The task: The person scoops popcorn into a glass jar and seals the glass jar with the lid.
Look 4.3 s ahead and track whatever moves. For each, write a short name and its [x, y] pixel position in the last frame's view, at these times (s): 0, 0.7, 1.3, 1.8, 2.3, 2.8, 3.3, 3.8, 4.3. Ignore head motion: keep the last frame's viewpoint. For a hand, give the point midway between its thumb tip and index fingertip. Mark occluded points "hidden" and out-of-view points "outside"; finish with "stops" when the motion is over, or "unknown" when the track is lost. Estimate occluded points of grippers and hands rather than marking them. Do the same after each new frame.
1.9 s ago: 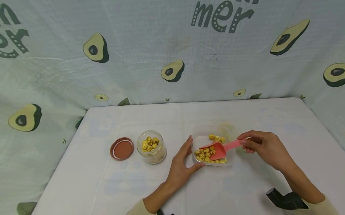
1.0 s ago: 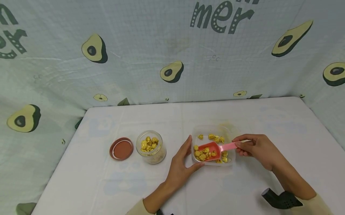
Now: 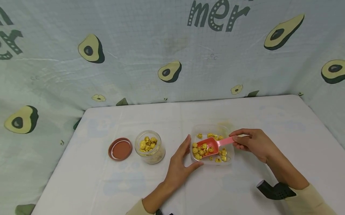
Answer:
pink plastic scoop: [215, 145] [215, 146] [215, 145] [220, 146] [215, 146] [216, 144] [216, 144] [218, 144] [221, 137]
scoopful of yellow popcorn: [203, 150] [203, 152] [203, 152] [206, 153] [204, 152] [204, 150] [204, 150] [206, 149] [208, 142]
right hand: [229, 136] [228, 136] [228, 135] [232, 135] [227, 136] [230, 136] [230, 137] [232, 137] [237, 132]

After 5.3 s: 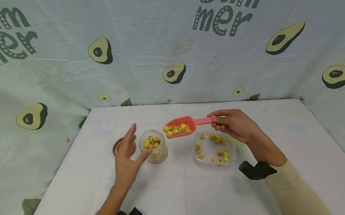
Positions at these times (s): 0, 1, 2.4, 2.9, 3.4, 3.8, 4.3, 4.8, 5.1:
pink plastic scoop: [189, 125] [167, 126] [214, 129] [224, 130] [222, 134] [225, 137] [228, 143] [224, 149] [222, 149]
scoopful of yellow popcorn: [176, 130] [155, 138] hidden hidden hidden hidden hidden hidden hidden
scoopful of yellow popcorn: hidden hidden hidden hidden hidden [222, 152] [218, 156] [208, 156] [205, 154]
left hand: [141, 138] [149, 143] [147, 139] [172, 145] [198, 151] stops
right hand: [207, 117] [178, 112] [230, 121] [236, 125] [229, 130] [233, 130] [234, 130] [237, 134] [237, 138]

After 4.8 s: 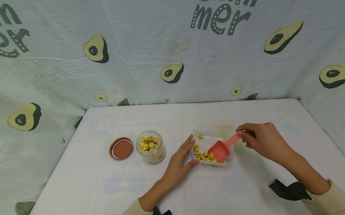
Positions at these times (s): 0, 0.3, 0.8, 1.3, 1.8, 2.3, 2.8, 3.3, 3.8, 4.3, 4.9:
pink plastic scoop: [223, 149] [220, 149] [215, 149] [216, 149] [216, 148] [215, 147] [217, 147] [216, 146] [217, 145] [216, 146] [219, 144]
scoopful of yellow popcorn: [206, 156] [203, 155] [201, 153] [201, 153] [201, 153] [201, 153] [202, 153] [202, 152] [203, 151] [203, 151] [205, 148]
right hand: [235, 134] [235, 138] [229, 139] [231, 139] [231, 138] [229, 137] [231, 137] [231, 137] [231, 137] [231, 137] [234, 136]

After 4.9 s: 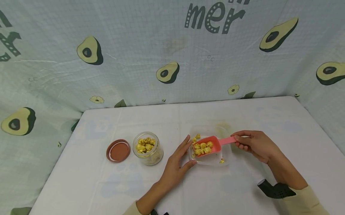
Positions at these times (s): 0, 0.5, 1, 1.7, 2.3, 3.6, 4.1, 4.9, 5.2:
pink plastic scoop: [216, 144] [218, 133] [198, 124] [168, 123] [159, 128] [174, 122] [211, 138] [214, 147] [212, 148]
scoopful of yellow popcorn: [203, 148] [204, 137] [186, 129] [158, 130] [151, 137] hidden hidden hidden hidden
left hand: [192, 152] [185, 154] [141, 148] stops
right hand: [231, 136] [232, 127] [216, 116] [186, 112] [173, 114] [195, 109] [231, 127] [231, 138] [229, 137]

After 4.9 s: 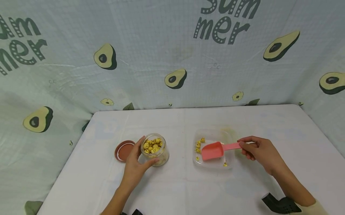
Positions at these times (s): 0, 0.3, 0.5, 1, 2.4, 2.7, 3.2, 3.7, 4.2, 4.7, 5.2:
brown round jar lid: [125, 151] [125, 151] [125, 151] [125, 151] [126, 151] [127, 151] [126, 147] [130, 142] [147, 143] [154, 143] [155, 142]
left hand: [150, 147] [149, 147] [147, 147] [124, 147] [123, 150] [123, 150] [124, 147] [130, 141] [150, 142] [157, 142] [158, 142]
right hand: [236, 142] [234, 140] [223, 142] [183, 146] [154, 149] stops

